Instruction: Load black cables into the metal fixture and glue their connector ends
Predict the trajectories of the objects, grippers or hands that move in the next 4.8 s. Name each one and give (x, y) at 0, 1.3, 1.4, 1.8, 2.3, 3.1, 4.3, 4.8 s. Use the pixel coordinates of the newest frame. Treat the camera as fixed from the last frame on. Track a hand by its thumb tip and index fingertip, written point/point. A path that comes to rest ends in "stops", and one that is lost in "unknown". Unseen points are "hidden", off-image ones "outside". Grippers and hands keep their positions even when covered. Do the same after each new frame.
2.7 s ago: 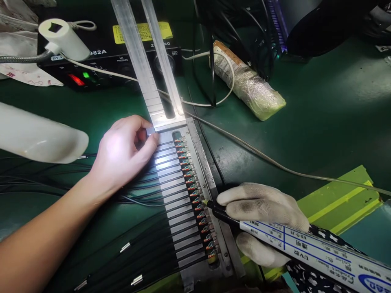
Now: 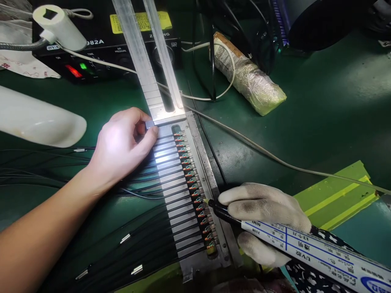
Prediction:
white-labelled UV glue syringe: (299, 246) (312, 274) (312, 274) (307, 270) outside outside outside outside
left hand: (155, 130)/(150, 129) (155, 131)/(149, 128) (154, 131)/(149, 128) (154, 131)/(150, 127) (155, 131)/(151, 127) outside/(205, 256) (200, 292)/(205, 258) (201, 289)/(206, 262)
right hand: (244, 224)/(232, 213) (254, 243)/(239, 244) (252, 241)/(238, 243) (252, 237)/(238, 238) (263, 254)/(250, 260) (250, 257)/(241, 247) (263, 267)/(256, 273) (253, 270)/(248, 264)

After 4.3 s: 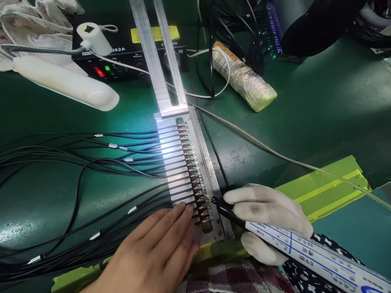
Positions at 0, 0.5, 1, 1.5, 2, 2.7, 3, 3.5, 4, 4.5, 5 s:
white-labelled UV glue syringe: (302, 248) (297, 252) (299, 257) (299, 255) (305, 261) (304, 269) (308, 272) (309, 274) (305, 269) outside (309, 284)
left hand: (193, 248)/(200, 228) (194, 247)/(200, 230) (196, 249)/(200, 231) (195, 247)/(200, 230) (196, 255)/(200, 234) (196, 259)/(202, 237) (196, 257)/(202, 237) (197, 257)/(201, 238) (197, 256)/(201, 238) (196, 268)/(204, 242) (196, 268)/(204, 244)
right hand: (246, 223)/(237, 220) (238, 228)/(232, 217) (242, 232)/(236, 222) (241, 232)/(235, 217) (245, 229)/(238, 225) (242, 238)/(238, 226) (246, 243)/(238, 233) (247, 244)/(242, 235) (242, 237)/(237, 227) (254, 254)/(246, 251) (247, 249)/(240, 240)

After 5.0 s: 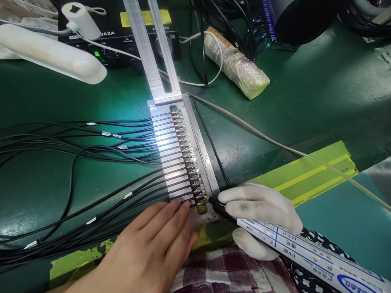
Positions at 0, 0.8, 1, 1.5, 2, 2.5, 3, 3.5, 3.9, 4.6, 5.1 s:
white-labelled UV glue syringe: (292, 245) (295, 248) (294, 248) (292, 243) (307, 263) (299, 260) (301, 265) (301, 265) (298, 261) (300, 264) (301, 268)
left hand: (190, 244)/(198, 224) (192, 241)/(198, 223) (192, 243)/(198, 223) (191, 243)/(199, 223) (194, 253)/(199, 230) (192, 250)/(200, 227) (193, 251)/(199, 229) stops
right hand: (238, 222)/(230, 213) (238, 226)/(233, 220) (240, 227)/(233, 220) (238, 223)/(230, 212) (248, 232)/(239, 225) (240, 235)/(235, 225) (243, 237)/(237, 228) (242, 241)/(239, 229) (240, 236)/(234, 222) (240, 234)/(234, 225) (238, 245)/(237, 230)

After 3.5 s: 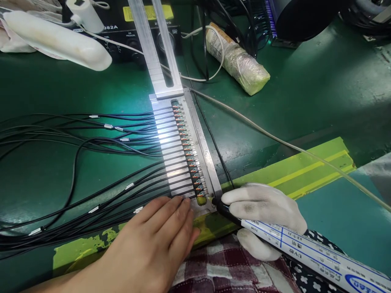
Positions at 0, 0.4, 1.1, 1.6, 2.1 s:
white-labelled UV glue syringe: (296, 246) (294, 242) (295, 245) (296, 250) (319, 252)
right hand: (240, 227)/(237, 214) (238, 223)/(233, 208) (238, 221)/(232, 210) (236, 232)/(235, 215) (251, 232)/(247, 213)

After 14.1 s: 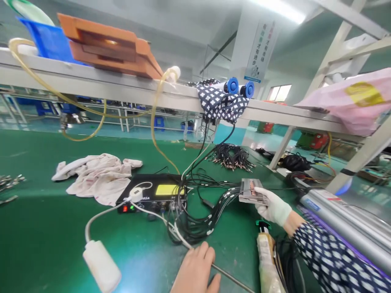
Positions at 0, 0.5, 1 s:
metal fixture with black cables: (252, 191) outside outside
left hand: (214, 278)/(214, 268) (214, 273)/(220, 254) (217, 268)/(216, 239)
right hand: (253, 188)/(251, 193) outside outside

